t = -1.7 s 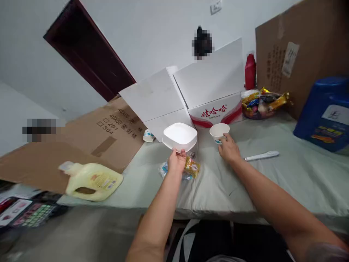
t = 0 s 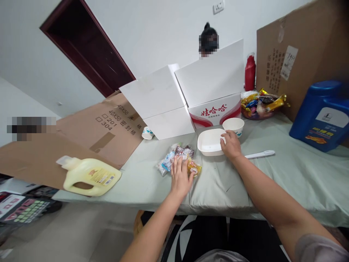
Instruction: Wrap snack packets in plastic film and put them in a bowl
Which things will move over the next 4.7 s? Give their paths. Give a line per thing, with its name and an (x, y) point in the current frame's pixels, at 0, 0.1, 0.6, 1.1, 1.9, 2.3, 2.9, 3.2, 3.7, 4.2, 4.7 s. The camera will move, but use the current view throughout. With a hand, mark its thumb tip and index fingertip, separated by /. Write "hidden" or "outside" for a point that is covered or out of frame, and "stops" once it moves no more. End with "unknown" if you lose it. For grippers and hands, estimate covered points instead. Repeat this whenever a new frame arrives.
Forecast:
yellow snack packet: (194, 168) (196, 173) (213, 173) (209, 176) (207, 172) (222, 185) (223, 186) (224, 171) (213, 146) stops
clear plastic film: (194, 169) (196, 171) (214, 173) (209, 175) (207, 173) (220, 189) (223, 195) (222, 189) (219, 183) (232, 182) (223, 190)
white utility knife: (260, 154) (260, 154) (251, 158) (263, 163) (290, 174) stops
left hand: (192, 171)/(189, 161) (195, 180)/(195, 170) (199, 181)/(211, 178) (205, 177)/(205, 172) (197, 173)/(193, 162) (198, 180)/(199, 182) (209, 197)/(211, 189) (218, 203)/(213, 180) (219, 206)/(214, 184) (213, 196)/(209, 181) (202, 210)/(208, 212)
right hand: (222, 139)/(221, 136) (222, 139)/(220, 136) (248, 156)/(245, 151) (217, 170)/(210, 166) (218, 167)/(216, 155) (255, 212)/(247, 214) (230, 189)/(223, 177) (229, 178)/(223, 166) (210, 150)/(209, 141) (265, 203)/(259, 184) (265, 230)/(249, 200)

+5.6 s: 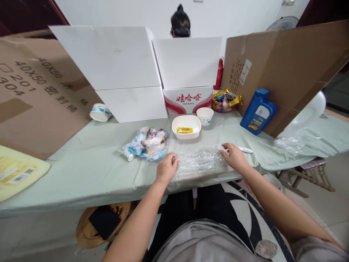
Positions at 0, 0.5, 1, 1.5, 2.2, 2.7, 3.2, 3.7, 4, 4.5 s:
clear plastic film: (198, 163) (200, 160) (196, 163) (196, 162) (193, 161) (192, 159) (199, 152) (197, 155) (197, 158) (200, 159)
left hand: (176, 160)/(177, 159) (177, 161)/(177, 156) (177, 161)/(178, 161) (178, 161)/(178, 160) (176, 161)/(177, 160) (175, 155)/(173, 158) (181, 144)/(179, 145) (172, 157)/(171, 159) (172, 156)/(173, 155) (195, 173)/(196, 157)
right hand: (221, 150)/(222, 147) (224, 142)/(222, 140) (188, 148)/(192, 149) (187, 149)/(184, 149) (199, 147)/(197, 145) (208, 152)/(208, 153) (215, 144)/(213, 142) (224, 149)/(220, 149) (219, 146)/(218, 146) (219, 147)/(220, 146)

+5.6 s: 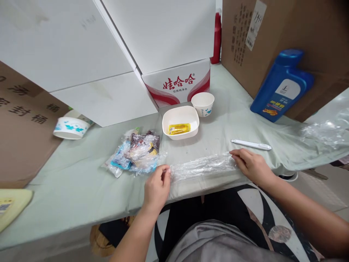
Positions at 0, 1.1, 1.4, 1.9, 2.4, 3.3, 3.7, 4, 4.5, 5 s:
clear plastic film: (201, 167) (224, 174) (205, 164) (205, 165) (194, 163) (192, 168) (192, 170) (192, 170) (197, 169) (200, 168)
left hand: (168, 170)/(169, 169) (210, 181)/(205, 169) (211, 191)/(213, 181) (208, 185)/(210, 179) (195, 176)/(188, 157) (195, 194)/(195, 180) (193, 191)/(196, 182) (191, 189)/(180, 184) (195, 190)/(198, 178) (202, 195)/(198, 173)
right hand: (235, 157)/(230, 154) (261, 196)/(251, 194) (226, 176)/(215, 178) (199, 153)/(196, 147) (197, 145)/(195, 143) (194, 160)/(188, 157) (196, 163)/(193, 164) (193, 158)/(188, 152) (193, 161)/(185, 148) (202, 150)/(201, 149)

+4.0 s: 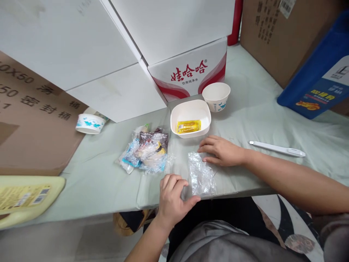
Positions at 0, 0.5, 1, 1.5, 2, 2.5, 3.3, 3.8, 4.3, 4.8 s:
clear plastic film: (201, 174) (208, 173) (211, 175) (210, 175) (209, 177) (209, 178) (206, 164) (201, 162) (204, 155) (186, 128)
left hand: (200, 197)/(189, 188) (205, 196)/(209, 185) (213, 204)/(209, 178) (209, 194)/(213, 187) (201, 194)/(207, 192) (203, 196)/(202, 185) (197, 161)/(200, 160) (195, 156)/(196, 156) (204, 162)/(206, 159) (182, 135)/(188, 133)
right hand: (203, 161)/(198, 153) (203, 164)/(194, 149) (214, 157)/(213, 155) (202, 156)/(202, 155) (200, 158)/(200, 154) (201, 156)/(202, 155) (209, 162)/(203, 158) (205, 166)/(205, 167) (208, 162)/(206, 156) (211, 148)/(212, 148)

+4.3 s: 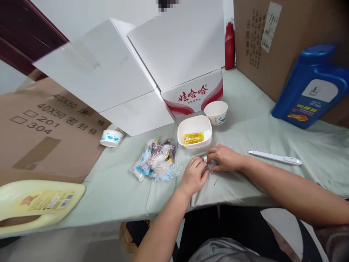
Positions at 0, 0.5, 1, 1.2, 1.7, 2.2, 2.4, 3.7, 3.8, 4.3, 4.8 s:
clear plastic film: (207, 163) (191, 139) (205, 105) (220, 97) hidden hidden hidden hidden hidden hidden hidden
white utility knife: (275, 157) (275, 157) (275, 157) (275, 157) (275, 157) (275, 157) (275, 157) (275, 157) (275, 157) (236, 168) (277, 160)
yellow and brown snack packets: (160, 160) hidden hidden hidden hidden (165, 158) (162, 161) (214, 172) (213, 173) (206, 178) (213, 171)
clear plastic film: (159, 159) hidden hidden hidden hidden (164, 158) (161, 161) (213, 165) (213, 167) (206, 168) (206, 166)
left hand: (207, 170)/(209, 167) (187, 145)/(192, 143) (201, 110)/(204, 110) (215, 100)/(217, 99) (220, 108)/(219, 109) (166, 175)/(170, 152) (164, 171)/(166, 159) (205, 166)/(205, 163) (205, 165)/(205, 164) (201, 167)/(203, 165) (184, 163)/(184, 162)
right hand: (211, 170)/(209, 164) (213, 157)/(214, 157) (213, 158)/(213, 156) (212, 158)/(212, 156) (213, 158)/(213, 155) (213, 157)/(213, 156) (213, 155)/(212, 155) (225, 157)/(221, 152) (241, 156)/(239, 150) (212, 175)/(207, 173) (230, 164)/(229, 156)

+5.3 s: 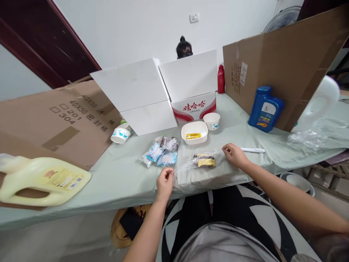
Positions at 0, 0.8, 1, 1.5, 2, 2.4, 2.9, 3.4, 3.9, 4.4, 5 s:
yellow and brown snack packets: (205, 160) (209, 159) (206, 159) (204, 162) (202, 138) (195, 129) (198, 129) stops
clear plastic film: (198, 162) (201, 170) (206, 170) (209, 177) (210, 168) (206, 166) (210, 170) (206, 167) (205, 168) (204, 167) (203, 165)
left hand: (172, 172)/(172, 171) (171, 169)/(173, 165) (194, 172)/(197, 166) (197, 167)/(196, 159) (196, 169)/(195, 160) (196, 169)/(195, 160) (197, 169)/(195, 159) (188, 162)/(186, 158) (179, 192)/(190, 181) (179, 178)/(184, 177) (178, 164)/(180, 167)
right hand: (225, 150)/(222, 150) (235, 161)/(227, 162) (217, 160)/(208, 159) (207, 171)/(202, 157) (197, 132)/(200, 132) (196, 119)/(196, 121) (211, 157)/(213, 144) (214, 164)/(212, 150) (238, 190)/(226, 172) (241, 173)/(228, 167) (228, 163)/(226, 164)

